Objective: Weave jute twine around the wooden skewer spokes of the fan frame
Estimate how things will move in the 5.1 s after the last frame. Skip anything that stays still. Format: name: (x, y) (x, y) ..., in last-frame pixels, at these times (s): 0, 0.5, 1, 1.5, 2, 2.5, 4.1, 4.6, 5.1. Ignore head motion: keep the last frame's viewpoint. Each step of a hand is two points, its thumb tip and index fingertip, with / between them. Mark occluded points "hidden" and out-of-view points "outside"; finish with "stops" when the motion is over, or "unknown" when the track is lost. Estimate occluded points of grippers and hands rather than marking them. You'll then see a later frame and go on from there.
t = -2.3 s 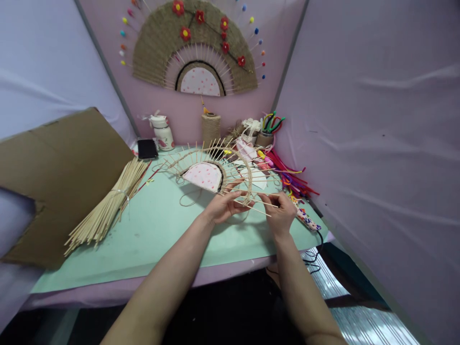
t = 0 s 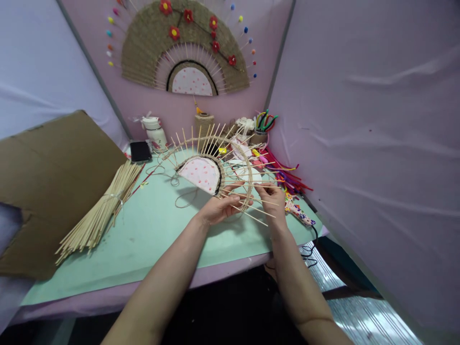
wooden skewer fan frame: (213, 168) (216, 167) (215, 166) (220, 169) (219, 168) (217, 168) (221, 166) (224, 168) (224, 172)
jute twine strand: (256, 187) (267, 185) (279, 186) (270, 185) (259, 183) (256, 187) (290, 181) (271, 177) (176, 196)
left hand: (240, 199)/(244, 184) (240, 199)/(244, 186) (241, 198)/(243, 186) (242, 203)/(248, 191) (241, 203)/(247, 189) (238, 198)/(242, 186) (237, 206)/(245, 192) (238, 211)/(247, 196) (240, 207)/(247, 194)
right hand: (255, 183)/(258, 188) (269, 183)/(270, 186) (282, 185)/(282, 187) (270, 182)/(270, 186) (259, 178)/(259, 184) (255, 187)/(255, 191) (293, 177)/(288, 180) (271, 172)/(269, 178) (262, 159)/(262, 163)

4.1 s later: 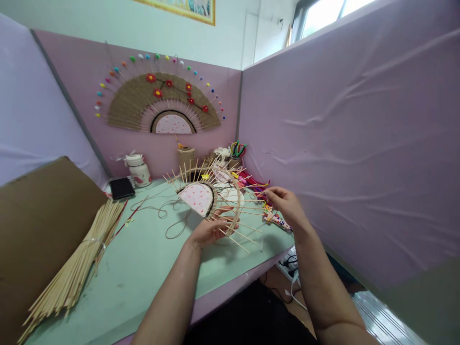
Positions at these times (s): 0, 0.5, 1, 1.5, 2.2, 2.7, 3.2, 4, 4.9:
wooden skewer fan frame: (208, 191) (212, 192) (212, 195) (211, 199) (210, 215) (251, 218) (245, 198) (180, 219) (168, 224)
jute twine strand: (262, 194) (249, 193) (172, 223) (172, 223) (172, 223) (172, 223) (172, 223) (199, 250) (181, 196)
left hand: (228, 223)/(232, 210) (229, 227)/(234, 213) (230, 224)/(234, 211) (232, 232)/(236, 216) (248, 254)/(256, 250) (171, 243)/(177, 233) (199, 232)/(190, 214) (148, 229)/(152, 202) (155, 218)/(162, 213)
right hand: (265, 191)/(263, 194) (249, 190)/(249, 194) (241, 180)/(241, 184) (236, 177)/(235, 177) (239, 184)/(232, 180) (281, 179)/(279, 169) (272, 168)/(272, 159) (184, 182)/(181, 182) (175, 196)/(175, 199)

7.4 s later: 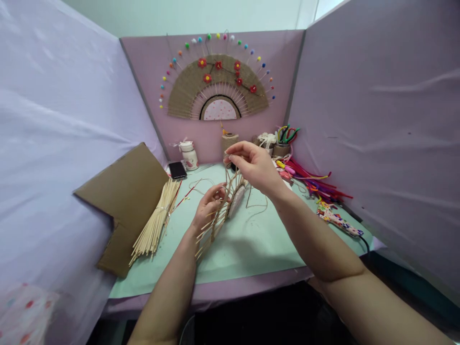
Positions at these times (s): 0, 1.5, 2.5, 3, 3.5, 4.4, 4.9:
wooden skewer fan frame: (224, 203) (231, 196) (230, 197) (228, 190) stops
jute twine strand: (241, 187) (251, 197) (257, 209) (247, 181) (255, 187) (242, 151) (250, 171)
left hand: (221, 203)/(224, 186) (229, 185)/(230, 177) (236, 180)/(233, 177) (226, 180)/(229, 165) (228, 178)/(232, 170) (226, 177)/(229, 170) (223, 176)/(225, 169)
right hand: (230, 157)/(228, 154) (245, 158)/(244, 156) (251, 172)/(250, 170) (242, 172)/(242, 175) (246, 155)/(247, 160) (241, 142)/(240, 140) (248, 163)/(247, 162)

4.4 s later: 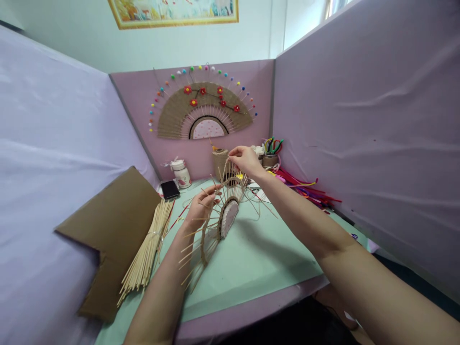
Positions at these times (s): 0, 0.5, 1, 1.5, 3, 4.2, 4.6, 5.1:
jute twine strand: (231, 168) (242, 185) (239, 198) (235, 188) (231, 168) (236, 183) (246, 179) (242, 168)
left hand: (218, 195)/(220, 187) (214, 194)/(216, 187) (206, 198)/(212, 187) (223, 168)/(215, 171) (226, 181)/(224, 179) (232, 173)/(231, 167) (231, 172)/(231, 166) (231, 177)/(231, 166)
right hand: (229, 159)/(228, 157) (239, 178)/(238, 177) (234, 186)/(232, 186) (232, 187)/(230, 188) (233, 158)/(233, 162) (234, 185)/(237, 190) (245, 174)/(248, 177) (244, 162)/(247, 161)

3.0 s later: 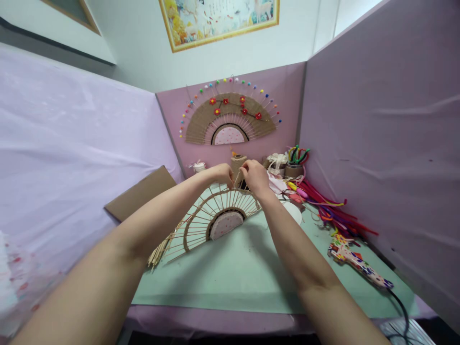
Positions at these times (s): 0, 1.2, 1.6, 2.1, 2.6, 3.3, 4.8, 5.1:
wooden skewer fan frame: (219, 209) (221, 208) (221, 207) (221, 207) (221, 207) (224, 210) (223, 204) (221, 197)
jute twine strand: (239, 175) (244, 191) (256, 188) (252, 177) (259, 186) (251, 195) (255, 200) (258, 196)
left hand: (232, 188)/(231, 186) (240, 180)/(242, 174) (240, 179)/(242, 173) (240, 184)/(242, 173) (239, 183)/(242, 174) (250, 184)/(253, 182) (216, 230)/(210, 227) (213, 224)/(204, 223)
right hand: (242, 167)/(241, 170) (242, 192)/(245, 197) (254, 183)/(258, 186) (254, 171)/(259, 170) (257, 181)/(257, 183) (249, 195)/(253, 201) (250, 197)/(255, 200) (254, 190)/(257, 196)

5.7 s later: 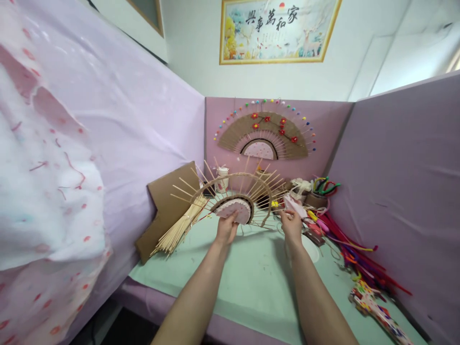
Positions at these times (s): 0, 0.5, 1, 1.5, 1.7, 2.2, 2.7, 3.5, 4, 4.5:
jute twine strand: (273, 216) (282, 226) (282, 226) (282, 226) (282, 226) (282, 226) (275, 209) (304, 219) (309, 214) (304, 224)
right hand: (278, 208)/(282, 210) (239, 189)/(233, 179) (234, 192)/(227, 181) (246, 194)/(239, 184) (251, 193)/(248, 183) (282, 207)/(285, 201) (279, 210)/(279, 214) (312, 213)/(310, 214) (316, 211)/(313, 214) (308, 224)/(306, 226)

